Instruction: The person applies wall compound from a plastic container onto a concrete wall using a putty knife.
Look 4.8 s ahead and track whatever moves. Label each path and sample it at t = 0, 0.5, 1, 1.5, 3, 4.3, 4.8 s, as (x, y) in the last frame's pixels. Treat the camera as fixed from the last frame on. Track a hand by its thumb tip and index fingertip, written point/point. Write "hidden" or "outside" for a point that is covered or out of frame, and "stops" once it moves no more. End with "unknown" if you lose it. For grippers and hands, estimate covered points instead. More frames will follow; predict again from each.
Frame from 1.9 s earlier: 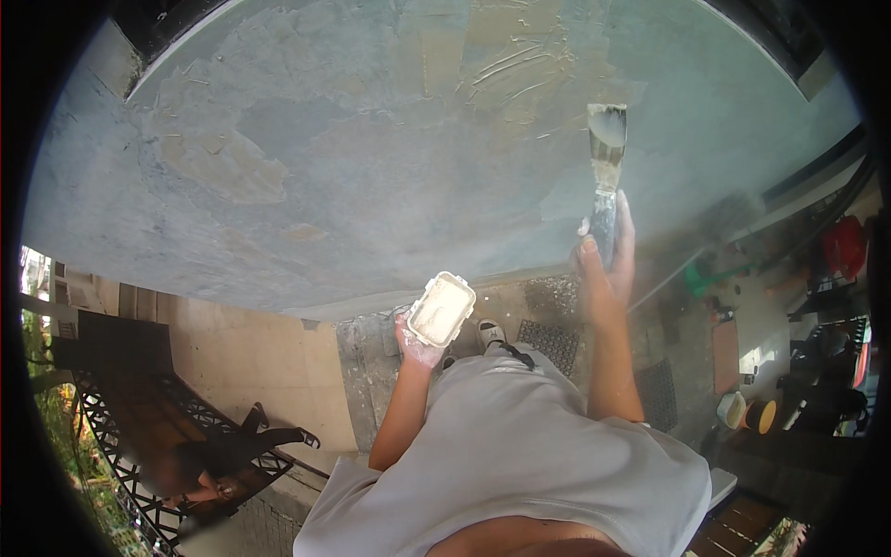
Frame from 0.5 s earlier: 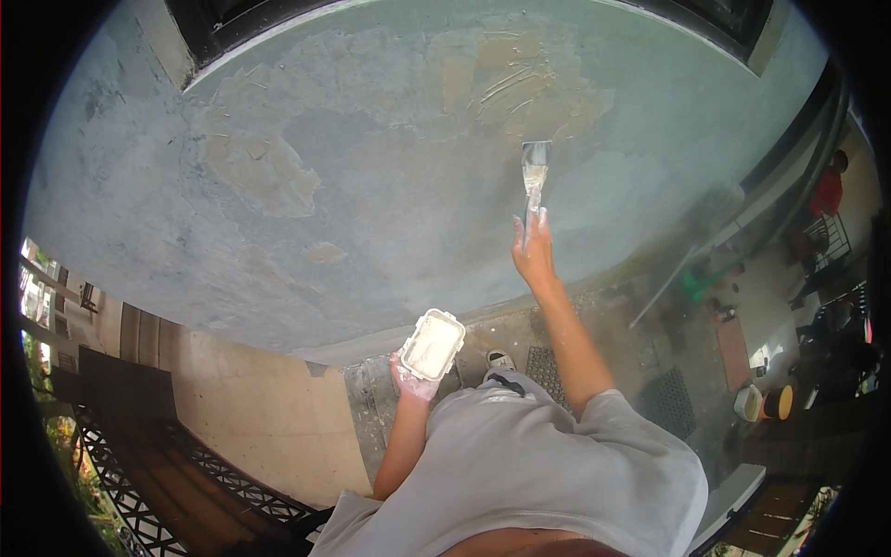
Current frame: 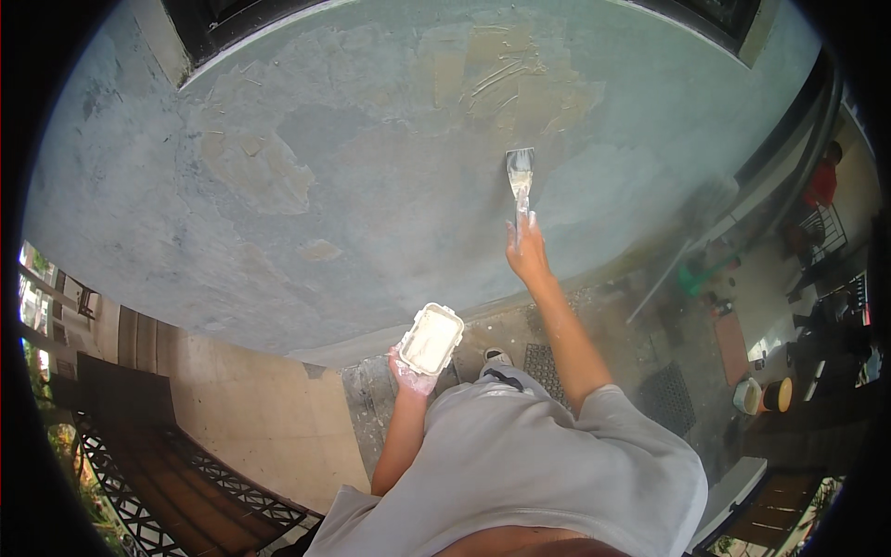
metal putty knife: (522, 199) (508, 184) (500, 152) (491, 131) (475, 223) (460, 204) (457, 147)
plastic container of wall compound: (432, 338) (438, 340) (435, 342) (438, 337) (433, 344) (418, 353) (426, 356)
left hand: (393, 343)/(422, 319) (398, 344)/(428, 320) (398, 346)/(428, 323) (399, 341)/(428, 318) (399, 346)/(428, 323) (384, 361)/(409, 338) (390, 361)/(418, 338)
right hand: (509, 219)/(522, 189) (498, 208)/(508, 171) (488, 188)/(499, 150) (483, 182)/(493, 139) (490, 249)/(496, 205) (450, 216)/(470, 212) (439, 165)/(460, 167)

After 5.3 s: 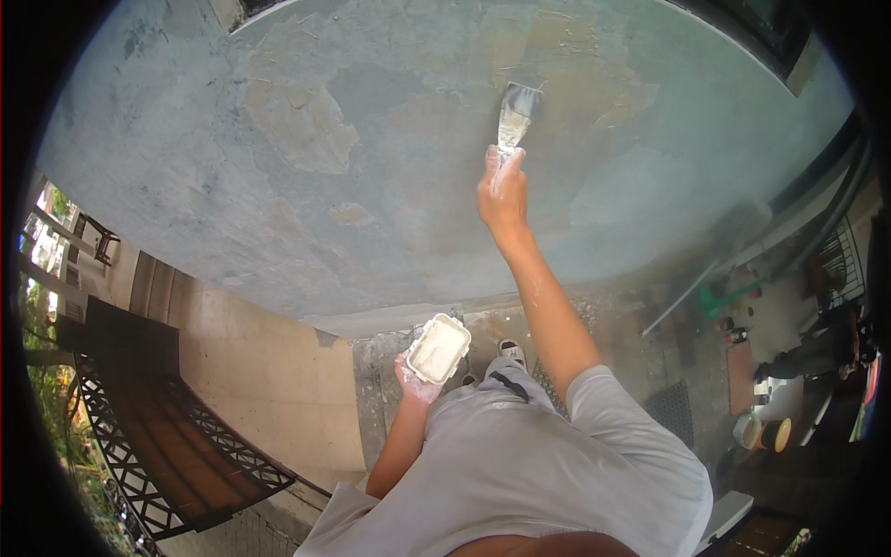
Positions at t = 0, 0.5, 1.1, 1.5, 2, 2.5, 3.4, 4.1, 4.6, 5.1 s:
metal putty knife: (510, 136) (485, 251) (564, 50) (685, 67) (604, 34) (599, 43) (587, 34) (597, 35) (630, 43) (647, 68)
plastic container of wall compound: (439, 348) (437, 340) (443, 336) (438, 333) (455, 332) (451, 333) (454, 332) (440, 338) (455, 331) (454, 335)
left hand: (403, 351)/(432, 331) (400, 343)/(431, 321) (405, 336)/(438, 316) (400, 336)/(435, 314) (417, 329)/(452, 312) (415, 331)/(449, 313) (418, 330)/(451, 313) (404, 340)/(435, 316) (418, 329)/(453, 307) (416, 333)/(451, 312)
right hand: (485, 155)/(503, 158) (484, 266)/(497, 262) (563, 54)/(617, 72) (684, 66)/(720, 95) (614, 36)/(664, 59) (610, 46)/(660, 70) (586, 35)/(637, 51) (600, 36)/(651, 53) (641, 47)/(683, 70) (656, 68)/(684, 85)

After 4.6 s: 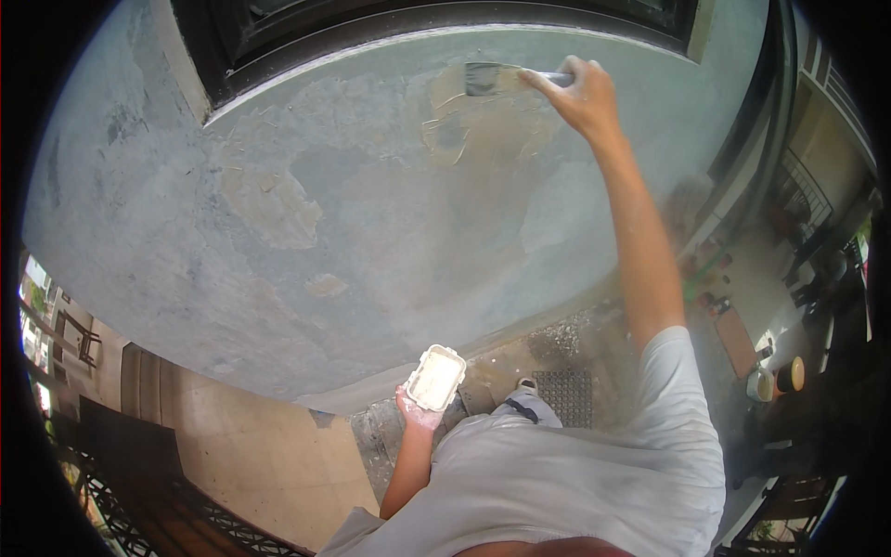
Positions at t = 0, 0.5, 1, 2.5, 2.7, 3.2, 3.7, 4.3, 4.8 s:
metal putty knife: (519, 78) (542, 94) (552, 94) (532, 98) (582, 101) (543, 91) (517, 306) (538, 221) (532, 189)
right hand: (528, 78)/(570, 85) (548, 91)/(578, 97) (562, 91)/(591, 99) (524, 94)/(560, 102) (583, 101)/(612, 114) (546, 90)/(574, 110) (535, 293)/(527, 318) (552, 226)/(535, 238) (544, 193)/(530, 206)

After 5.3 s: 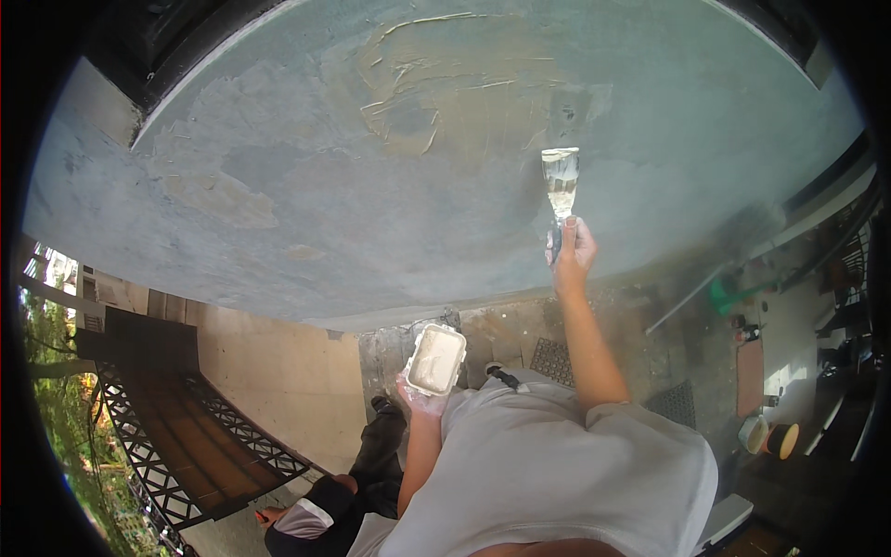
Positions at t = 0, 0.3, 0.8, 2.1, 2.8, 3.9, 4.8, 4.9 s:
metal putty knife: (561, 205) (569, 145) (537, 213) (500, 101) (483, 186) (469, 166) (488, 189) (486, 210)
plastic container of wall compound: (436, 359) (443, 359) (443, 340) (438, 361) (427, 368) (431, 344) (434, 335) (431, 335)
left hand: (397, 371)/(423, 346) (404, 369)/(433, 341) (403, 351)/(432, 324) (399, 377)/(423, 350) (395, 383)/(414, 358) (395, 363)/(420, 331) (398, 344)/(425, 317) (395, 342)/(423, 317)
right hand: (569, 214)/(556, 226) (580, 162)/(559, 175) (546, 225)/(535, 233) (505, 127)/(494, 144) (484, 197)/(483, 205) (474, 191)/(477, 196) (484, 199)/(486, 206) (487, 220)/(488, 227)

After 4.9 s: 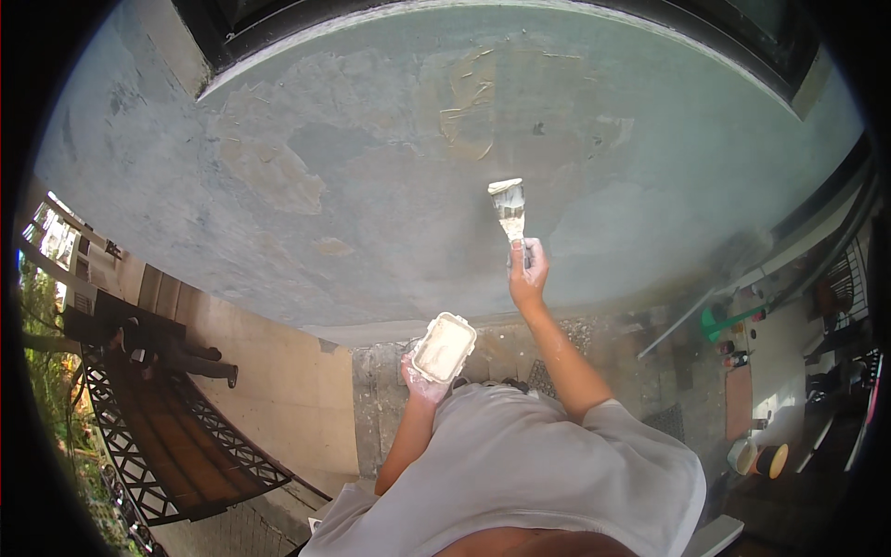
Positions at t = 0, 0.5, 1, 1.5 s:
metal putty knife: (514, 228) (530, 161) (492, 122) (486, 196)
plastic container of wall compound: (444, 348) (440, 343) (442, 332) (426, 339)
left hand: (409, 352)/(437, 330) (404, 340)/(437, 324) (410, 327)/(440, 312) (393, 340)/(422, 322)
right hand: (514, 237)/(514, 245) (527, 183)/(520, 198) (493, 150)/(490, 166) (485, 214)/(482, 227)

